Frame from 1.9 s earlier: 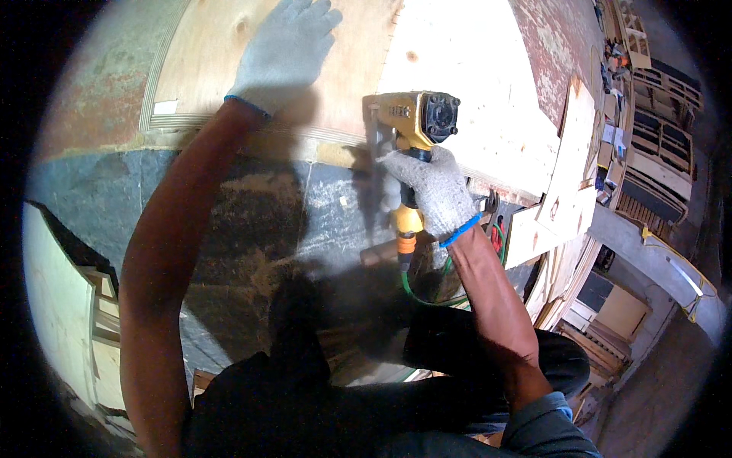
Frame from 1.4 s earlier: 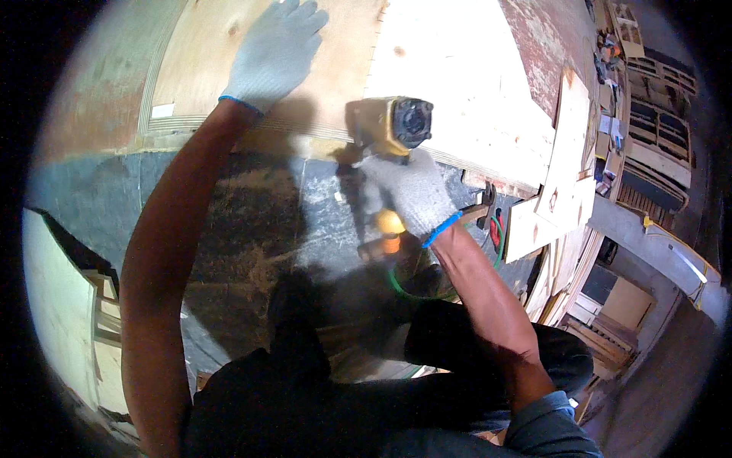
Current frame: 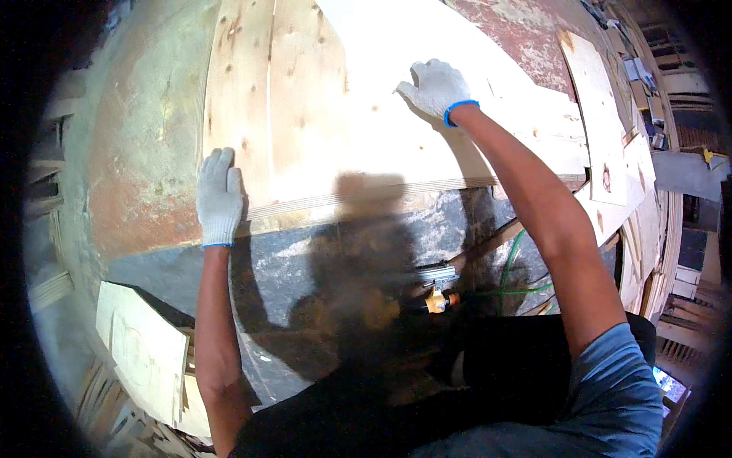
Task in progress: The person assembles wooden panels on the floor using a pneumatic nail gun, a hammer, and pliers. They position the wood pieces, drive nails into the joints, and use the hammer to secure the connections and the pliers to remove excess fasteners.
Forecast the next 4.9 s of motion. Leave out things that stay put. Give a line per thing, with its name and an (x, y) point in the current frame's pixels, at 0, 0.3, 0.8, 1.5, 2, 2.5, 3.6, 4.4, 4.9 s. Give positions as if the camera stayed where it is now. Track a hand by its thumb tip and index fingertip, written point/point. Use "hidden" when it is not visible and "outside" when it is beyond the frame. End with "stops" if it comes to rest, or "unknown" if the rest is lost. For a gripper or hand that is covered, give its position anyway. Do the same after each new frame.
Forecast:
yellow pneumatic nail gun: (403, 305) (403, 305) (403, 305) (403, 305) (407, 307) (411, 309) (497, 223) (426, 148) (423, 142)
wide plywood panel with angled corner: (280, 86) (277, 74) (232, 57) (89, 98) (436, 130) (396, 141) (398, 245) (382, 242) (377, 243)
left hand: (233, 170)/(228, 152) (209, 161)/(200, 147) (167, 140)/(170, 137) (192, 218)/(181, 210) (341, 230)/(336, 184) (252, 173)/(247, 175) (298, 298)/(308, 299) (296, 294)/(313, 295) (296, 292)/(313, 296)
right hand: (401, 85)/(424, 81) (400, 66)/(428, 68) (414, 23)/(446, 46) (284, 45)/(312, 56) (439, 288)/(437, 267) (411, 335)/(404, 321) (502, 262)/(500, 246) (430, 176)/(432, 158) (430, 168)/(431, 151)

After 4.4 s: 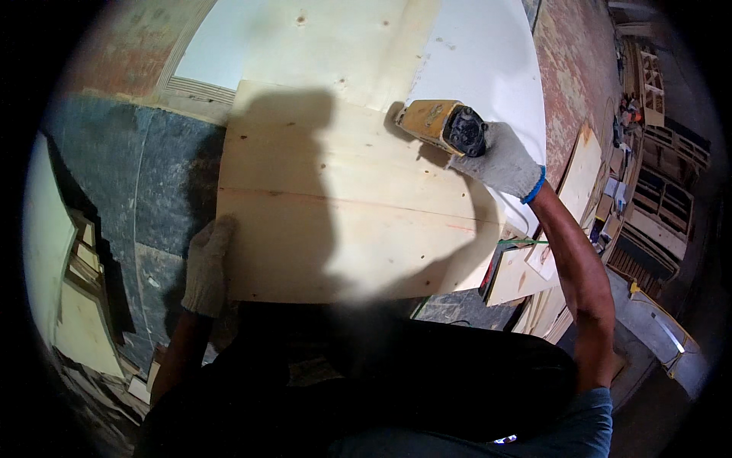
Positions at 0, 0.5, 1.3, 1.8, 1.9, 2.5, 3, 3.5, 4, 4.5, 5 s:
yellow pneumatic nail gun: (452, 135) (453, 128) (481, 139) (499, 194) (503, 194) (483, 175) (477, 165) (470, 148) (464, 128) (455, 116) (437, 93)
wide plywood panel with angled corner: (355, 200) (351, 200) (351, 200) (362, 214) (357, 205) (359, 201) (353, 198) stops
long narrow plywood panel: (337, 37) (337, 37) (337, 37) (435, 76) (447, 83) (453, 81) (451, 78) (454, 69) (462, 55) (469, 47) (488, 36)
left hand: (227, 216)/(240, 222) (229, 214)/(240, 223) (228, 215)/(241, 222) (263, 187)/(259, 196) (262, 167)/(258, 181) (269, 162)/(267, 171) (269, 161)/(267, 170) (273, 161)/(271, 174) stops
right hand: (448, 165)/(455, 149) (453, 158)/(459, 142) (476, 163)/(479, 160) (495, 216)/(495, 208) (492, 216)/(495, 207) (478, 201)/(480, 187) (474, 192)/(476, 175) (458, 174)/(466, 160) (448, 154)/(456, 143) (442, 140)/(447, 130) (423, 119)/(436, 111)

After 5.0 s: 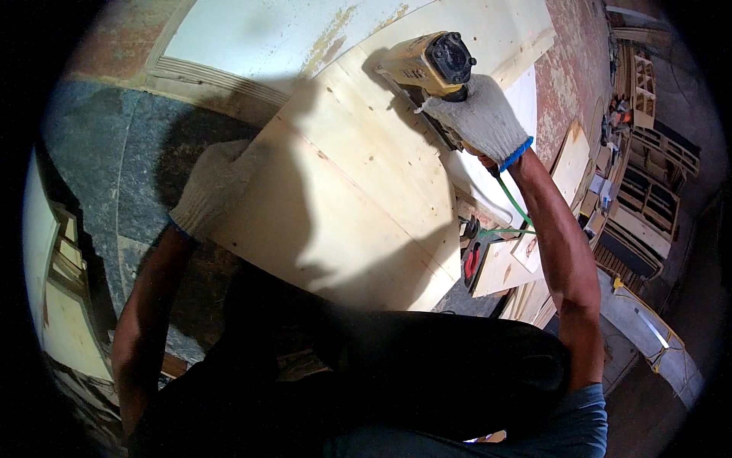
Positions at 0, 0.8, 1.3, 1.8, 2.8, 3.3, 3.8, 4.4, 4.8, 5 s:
yellow pneumatic nail gun: (435, 82) (423, 64) (409, 189) (410, 212) (497, 187) (484, 188) (485, 190) (475, 189) stops
wide plywood panel with angled corner: (341, 183) (341, 182) (319, 205) stops
long narrow plywood panel: (486, 29) (491, 24) (457, 54) stops
small wooden box of nails: hidden hidden hidden (152, 400) (152, 400) (152, 400) (158, 376) (154, 377) (141, 350) (143, 344)
left hand: (262, 147)/(260, 166) (263, 147)/(254, 166) (366, 227)/(359, 215) (412, 241)/(397, 248) (218, 385)/(221, 380) (166, 393)/(167, 395) (167, 378)/(164, 377) (163, 358)/(164, 361) (152, 338)/(149, 335) (157, 345)/(152, 344)
right hand: (421, 107)/(432, 100) (404, 91)/(421, 78) (401, 205)/(392, 198) (404, 218)/(399, 209) (499, 181)/(497, 186) (479, 185)/(479, 190) (480, 187)/(481, 192) (469, 187)/(471, 195) (469, 189)/(472, 197) unknown

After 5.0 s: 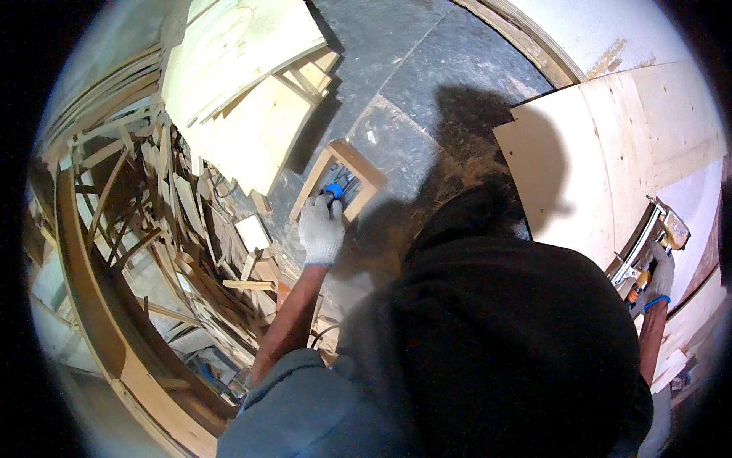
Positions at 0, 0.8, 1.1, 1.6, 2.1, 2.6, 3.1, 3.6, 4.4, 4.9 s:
yellow pneumatic nail gun: (658, 247) (654, 249) (655, 250) (654, 251) (654, 241) (639, 246) (635, 257) (627, 256) (636, 257) (651, 248)
metal strip of nails: hidden hidden hidden (333, 169) (595, 106) (656, 237) hidden hidden hidden hidden
left hand: (335, 203)/(329, 201) (351, 185)/(345, 183) (348, 194)/(342, 188) (332, 161)/(339, 167) (600, 120)/(597, 131) (652, 241)/(631, 253) (634, 249)/(614, 249) (621, 248)/(598, 244) (614, 242)/(609, 233) (571, 243)/(569, 239)

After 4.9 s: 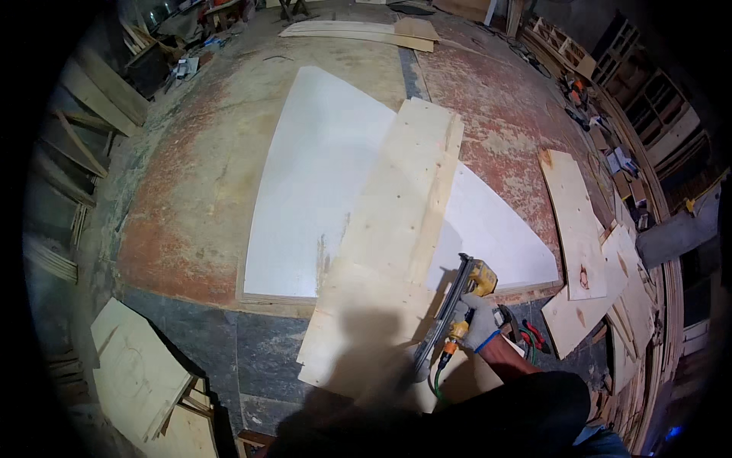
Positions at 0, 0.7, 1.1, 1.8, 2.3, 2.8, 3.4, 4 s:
yellow pneumatic nail gun: (464, 300) (453, 292) (424, 320) (414, 260) (369, 252) (372, 257) (384, 256) (390, 262)
wide plywood panel with angled corner: (377, 349) (377, 349) (377, 349) (394, 343) (384, 338) stops
long narrow plywood panel: (400, 195) (400, 195) (400, 195) (396, 196) (391, 183) (392, 186) stops
left hand: (411, 373)/(414, 370) (402, 367)/(403, 357) (394, 359)/(392, 345) (317, 333)/(319, 337) (322, 329)/(324, 342) stops
right hand: (466, 296)/(461, 297) (450, 294)/(442, 294) (419, 328)/(418, 338) (408, 277)/(421, 277) (366, 269)/(379, 265) (367, 274)/(378, 263) (381, 273)/(391, 266) (386, 279)/(395, 269)

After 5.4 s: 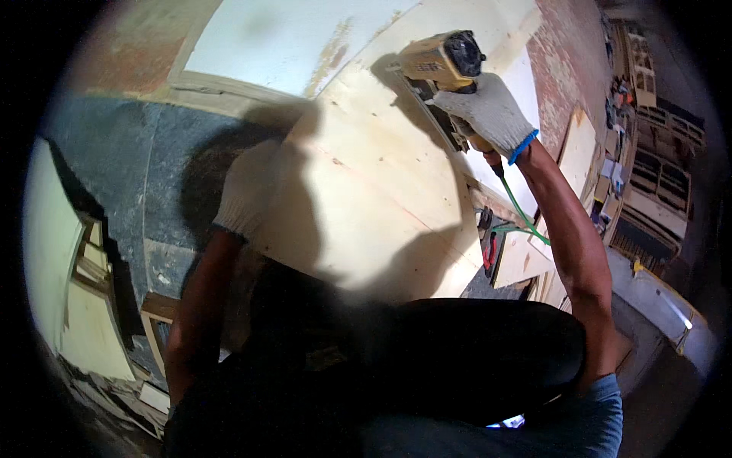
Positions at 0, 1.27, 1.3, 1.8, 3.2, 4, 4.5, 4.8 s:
yellow pneumatic nail gun: (448, 82) (518, 185) (519, 189) (493, 265) (482, 274) stops
wide plywood panel with angled corner: (368, 189) (391, 212) (390, 210) (392, 215) (398, 219) (451, 187) (466, 212) (467, 209)
long narrow plywood panel: (469, 21) (450, 61) (454, 56) (469, 51) (493, 47) outside (321, 14) (317, 2)
left hand: (293, 154)/(284, 160) (290, 124)/(280, 137) (292, 123)/(288, 133) (320, 118)/(314, 116) (385, 70)/(387, 79) (305, 150)/(309, 138) (282, 134)/(275, 148) (282, 140)/(279, 135)
right hand: (435, 103)/(444, 104) (504, 198)/(507, 196) (509, 204)/(511, 202) (486, 273)/(493, 269) (410, 329)/(406, 331) (464, 241)/(443, 242) (467, 251)/(449, 242) (473, 247)/(457, 234)

